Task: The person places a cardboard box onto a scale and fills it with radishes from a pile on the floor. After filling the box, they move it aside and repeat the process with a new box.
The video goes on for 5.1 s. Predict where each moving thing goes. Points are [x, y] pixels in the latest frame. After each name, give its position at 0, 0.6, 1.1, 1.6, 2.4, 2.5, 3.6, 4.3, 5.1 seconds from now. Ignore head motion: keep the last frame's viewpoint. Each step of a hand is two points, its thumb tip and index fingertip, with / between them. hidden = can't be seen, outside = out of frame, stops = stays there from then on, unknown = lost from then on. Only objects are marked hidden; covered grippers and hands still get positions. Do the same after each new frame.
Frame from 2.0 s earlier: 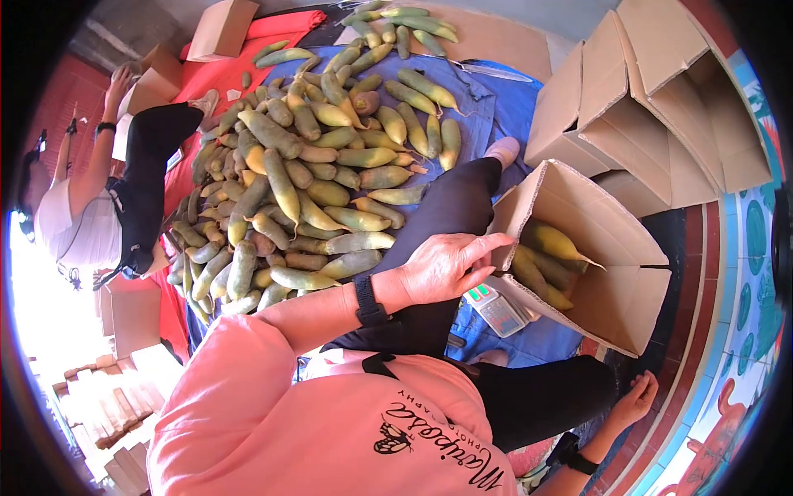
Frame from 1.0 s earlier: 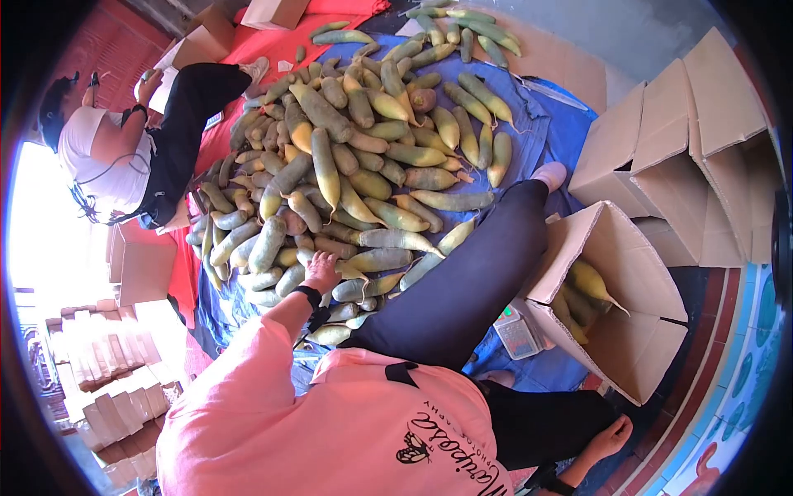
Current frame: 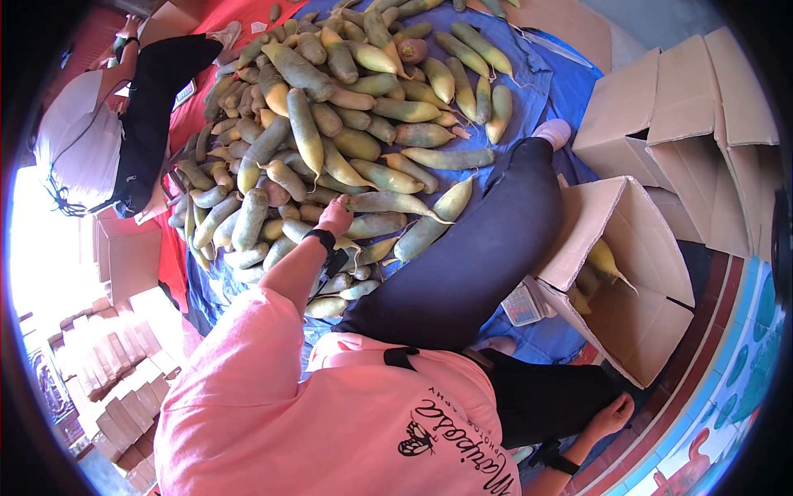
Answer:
green radish with a long thin root: [301, 231] [301, 231] [302, 236] [305, 242] [362, 218] [364, 218] [551, 308] [642, 346] [588, 301]
left hand: [351, 215]/[345, 196] [352, 242]/[340, 222] [334, 245]/[338, 231] [342, 246]/[343, 230] [369, 197]/[360, 190] [369, 195]/[361, 190] [631, 270]/[637, 283] [561, 316]/[590, 283] [540, 263]/[561, 235]

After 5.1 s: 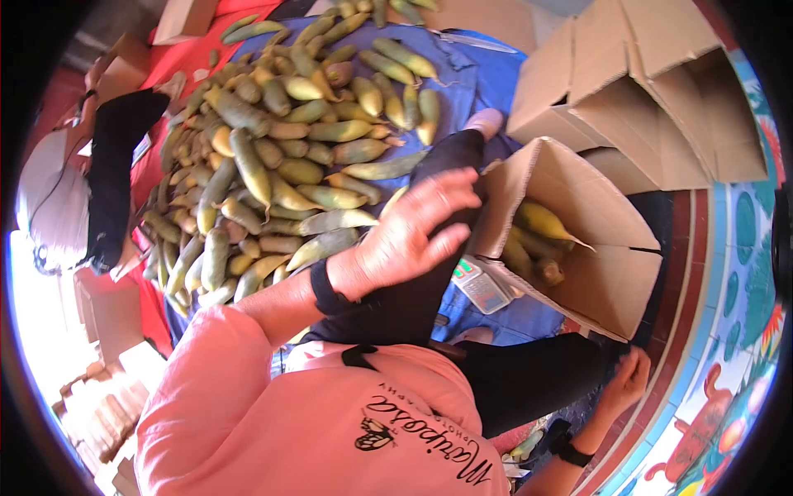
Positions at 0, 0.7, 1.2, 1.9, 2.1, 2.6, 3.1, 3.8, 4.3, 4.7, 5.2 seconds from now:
long pale green-yellow radish: [336, 221] [336, 221] [338, 217] [342, 226] [333, 181] [613, 298] [564, 401] [563, 252] [548, 243] stops
left hand: [457, 231]/[469, 201] [306, 259]/[298, 249] [316, 237]/[304, 217] [306, 229]/[292, 241] [267, 203]/[270, 222] [541, 301]/[499, 287] [561, 358]/[520, 360] [467, 225]/[465, 237] [463, 228]/[462, 236] [464, 227]/[465, 235] [454, 222]/[455, 230]
right hand: [632, 352]/[630, 350] [600, 361]/[602, 360] [600, 362]/[600, 361] [602, 368]/[603, 369] [603, 371]/[604, 373] [614, 382]/[623, 380] [565, 418]/[601, 402] [588, 284]/[597, 260] [623, 359]/[627, 356] [599, 365]/[598, 368] [598, 363]/[596, 367]

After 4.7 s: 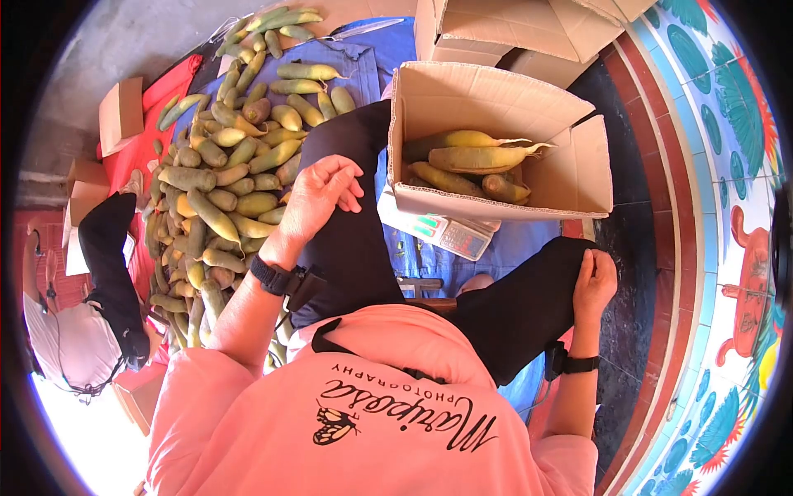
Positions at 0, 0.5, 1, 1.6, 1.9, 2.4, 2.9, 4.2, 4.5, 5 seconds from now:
short yellow-green radish: hidden hidden hidden hidden hidden hidden hidden [542, 156] [514, 198] [514, 198]
left hand: [351, 168]/[359, 176] [340, 169]/[349, 176] [324, 171]/[337, 180] [239, 199]/[248, 200] [257, 245]/[260, 245] [246, 238]/[238, 243] [243, 232]/[250, 237] [562, 125]/[556, 150] [504, 163]/[494, 166] [306, 100]/[319, 103]

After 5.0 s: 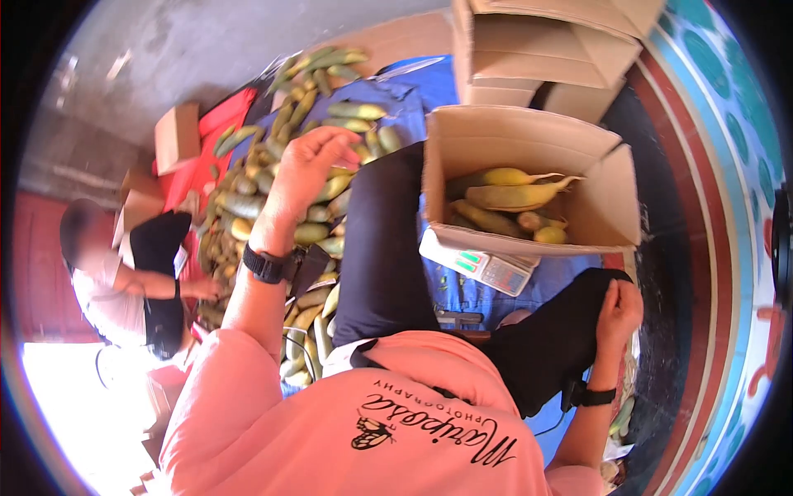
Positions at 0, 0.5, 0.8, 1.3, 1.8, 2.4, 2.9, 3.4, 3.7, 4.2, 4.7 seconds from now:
left hand: [345, 142]/[357, 144] [303, 281]/[305, 283] [335, 306]/[328, 300] [302, 219]/[284, 201] [283, 203]/[262, 185] [277, 204]/[256, 184] [376, 260]/[373, 238] [438, 191]/[436, 177] [414, 205]/[415, 199] [331, 255]/[339, 259] [332, 260]/[340, 265]

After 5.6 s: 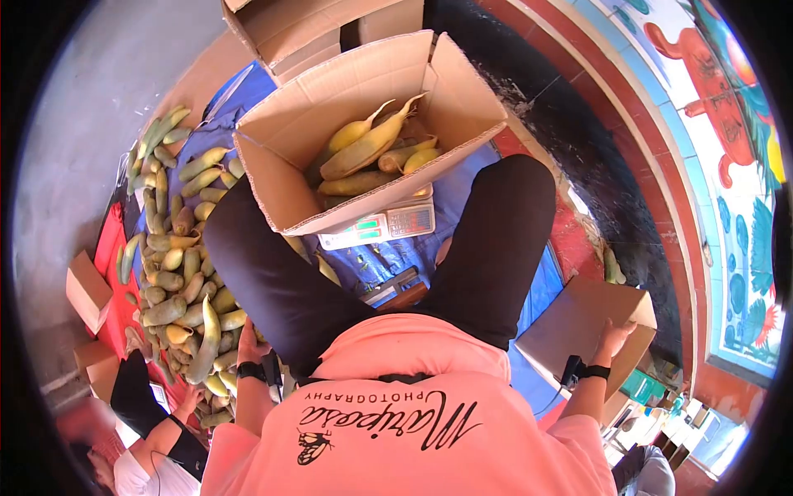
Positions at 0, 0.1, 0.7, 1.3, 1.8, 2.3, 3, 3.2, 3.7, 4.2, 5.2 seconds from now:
large thick green radish: hidden hidden hidden [258, 296] [266, 291] [266, 292] [242, 301] [248, 309] [248, 279] stops
empty brown cardboard box: [585, 332] [587, 333] [593, 198] [691, 75] hidden hidden hidden hidden hidden hidden hidden
left hand: [254, 311]/[267, 312] [254, 310]/[266, 311] [253, 309]/[265, 309] [254, 311]/[262, 310] [257, 313]/[264, 311] [257, 315]/[266, 314] [241, 338]/[229, 332] [239, 346]/[220, 330] [204, 318]/[188, 311] [197, 275]/[180, 268] [224, 248]/[214, 242]
right hand: [609, 318]/[633, 321] [610, 319]/[622, 322] [591, 223]/[599, 216] [687, 222]/[695, 209] unknown

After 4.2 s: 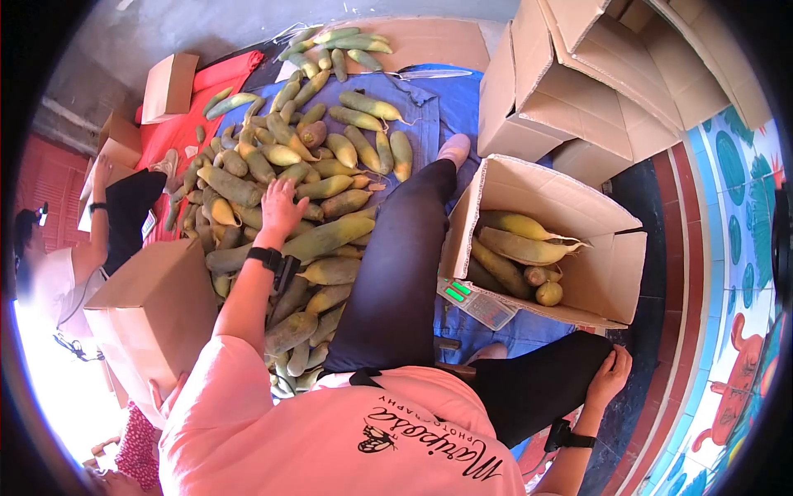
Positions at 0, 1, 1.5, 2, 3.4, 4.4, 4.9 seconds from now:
plump yellow-green radish: [325, 187] [338, 184] [349, 198] [390, 113] [552, 292] stops
left hand: [305, 200]/[295, 177] [333, 192]/[328, 178] [340, 214]/[333, 190] [425, 136]/[401, 95] [582, 253]/[572, 246] [455, 198]/[448, 195] [424, 179]/[435, 190]

